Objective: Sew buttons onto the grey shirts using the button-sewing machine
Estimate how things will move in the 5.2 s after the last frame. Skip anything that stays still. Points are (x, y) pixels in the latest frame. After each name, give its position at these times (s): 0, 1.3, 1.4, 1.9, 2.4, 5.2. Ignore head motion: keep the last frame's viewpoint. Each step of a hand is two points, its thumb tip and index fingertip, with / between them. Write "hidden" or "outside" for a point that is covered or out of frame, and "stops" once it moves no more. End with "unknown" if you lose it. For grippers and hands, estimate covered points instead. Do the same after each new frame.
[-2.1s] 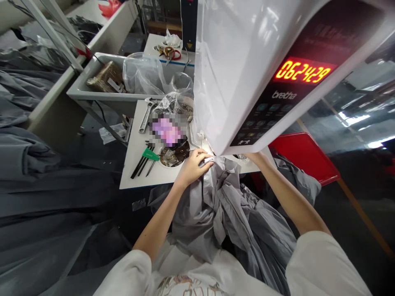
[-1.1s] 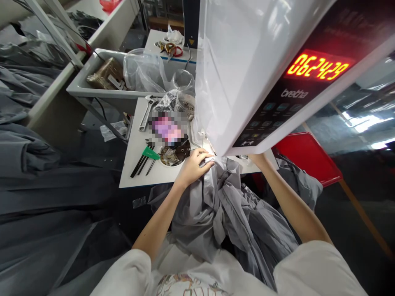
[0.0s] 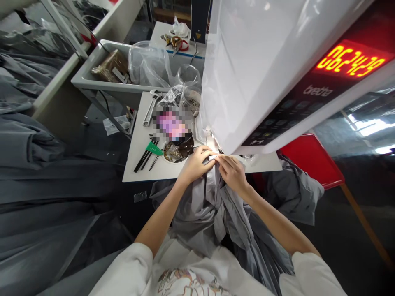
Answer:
grey shirt: (210, 201) (207, 208) (206, 209) (208, 210) (220, 209) (218, 239)
left hand: (214, 161)/(217, 155) (216, 163)/(215, 155) (216, 163)/(215, 155) (216, 163)/(210, 151) (207, 159)/(200, 168) (144, 214)/(142, 215)
right hand: (221, 164)/(213, 158) (224, 153)/(225, 159) (224, 153)/(225, 158) (223, 156)/(228, 165) (228, 167)/(226, 171) (265, 196)/(262, 191)

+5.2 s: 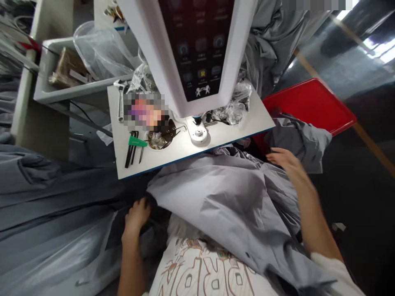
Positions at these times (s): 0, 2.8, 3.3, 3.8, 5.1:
grey shirt: (225, 206) (209, 227) (345, 196) outside (276, 219)
left hand: (152, 201)/(152, 203) outside (322, 152)/(304, 153) outside (246, 192)/(251, 188)
right hand: (259, 157)/(258, 153) (230, 202)/(227, 193) unknown

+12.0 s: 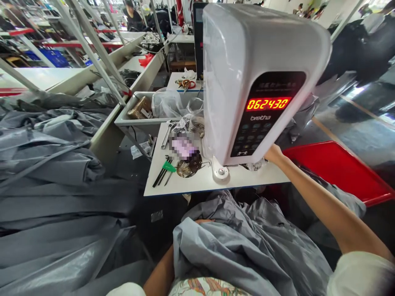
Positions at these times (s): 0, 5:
right hand: (259, 150)/(256, 150) (222, 170)/(220, 170)

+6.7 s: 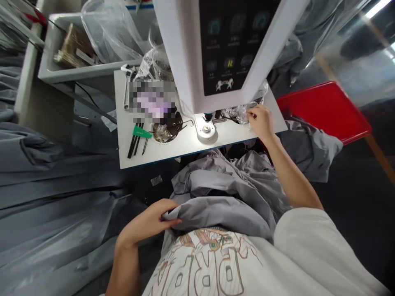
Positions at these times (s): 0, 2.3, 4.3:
grey shirt: (219, 197) (206, 184) (143, 193)
left hand: (179, 222)/(180, 215) (197, 185)/(187, 164) unknown
right hand: (245, 112)/(244, 115) (224, 181)/(225, 172) (231, 212)/(235, 182)

